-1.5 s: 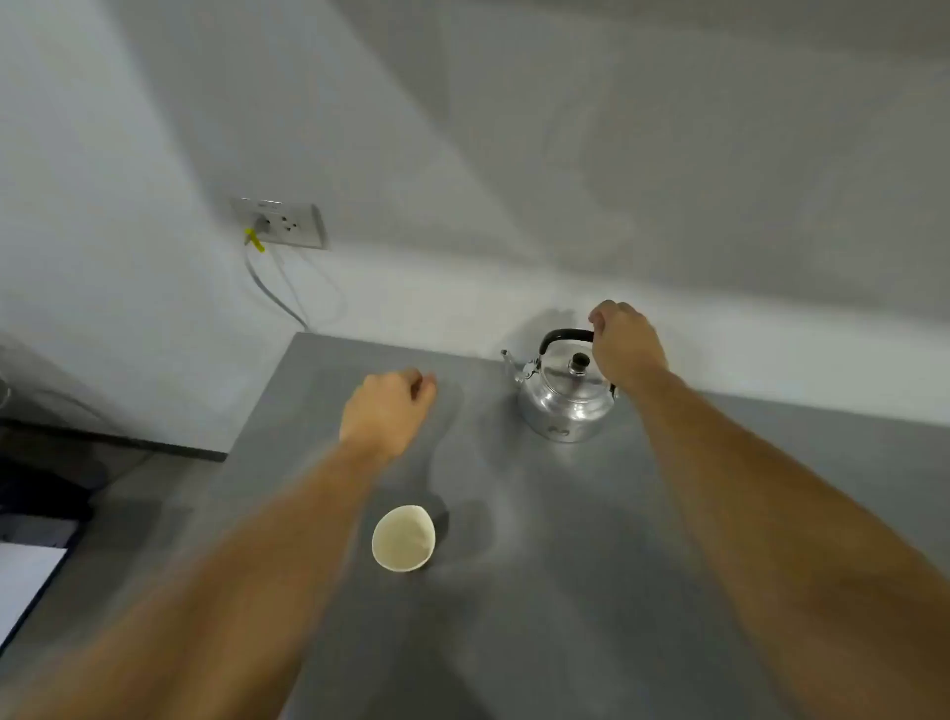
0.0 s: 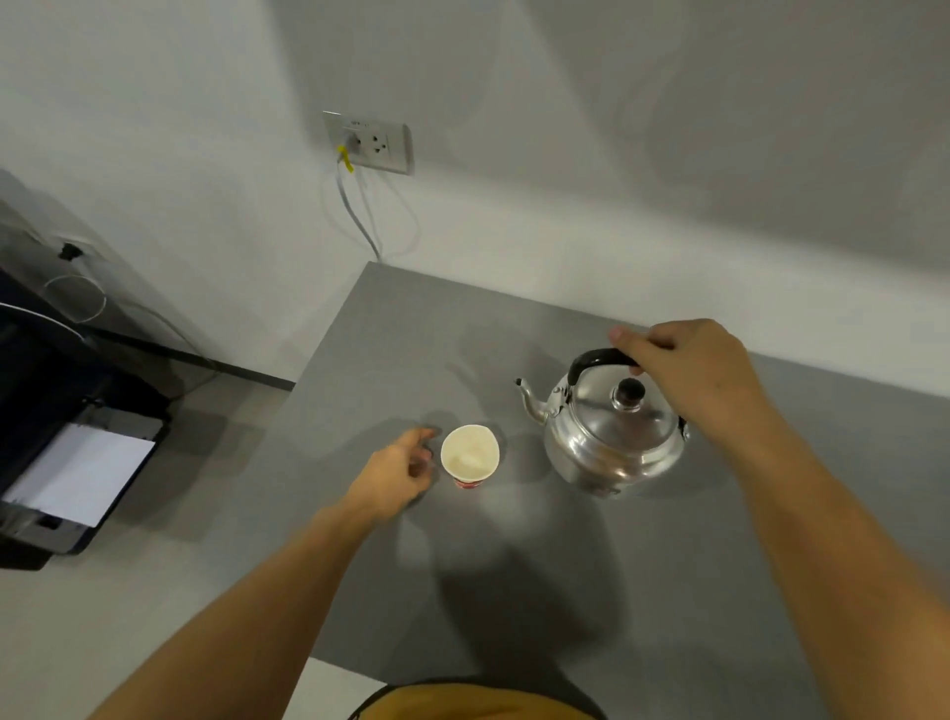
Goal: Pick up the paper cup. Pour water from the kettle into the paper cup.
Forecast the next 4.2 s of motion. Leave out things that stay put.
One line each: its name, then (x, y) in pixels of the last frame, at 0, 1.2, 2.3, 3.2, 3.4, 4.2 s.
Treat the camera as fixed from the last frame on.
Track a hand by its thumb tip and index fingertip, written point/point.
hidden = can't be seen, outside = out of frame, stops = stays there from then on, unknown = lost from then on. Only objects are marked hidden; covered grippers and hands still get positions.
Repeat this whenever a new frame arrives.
silver kettle with black handle: (612, 428) (581, 467) (596, 463) (603, 461) stops
left hand: (426, 477)/(434, 439) (485, 487)/(473, 441) stops
right hand: (615, 325)/(632, 373) (500, 385)/(550, 410) (496, 388)/(539, 403) (501, 383)/(540, 399) stops

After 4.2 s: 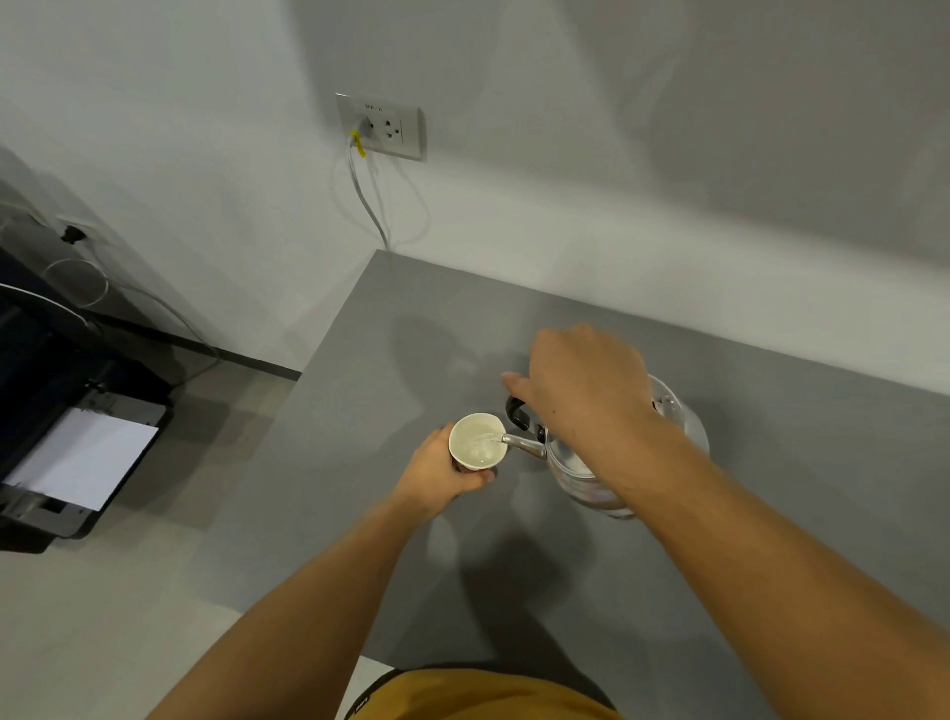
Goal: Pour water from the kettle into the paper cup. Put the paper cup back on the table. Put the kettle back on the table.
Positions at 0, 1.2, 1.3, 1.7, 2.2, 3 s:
silver kettle with black handle: (620, 448) (603, 464) (602, 467) (603, 469) (629, 493) (648, 349)
left hand: (493, 477)/(482, 432) (492, 478)/(478, 433) (491, 480)/(478, 436) (489, 482)/(482, 440) (493, 472)/(472, 429) (522, 322)/(512, 330)
right hand: (516, 368)/(554, 381) (532, 369)/(572, 397) (544, 376)/(583, 410) (572, 386)/(609, 431) (623, 397)/(649, 450) (670, 271)/(673, 309)

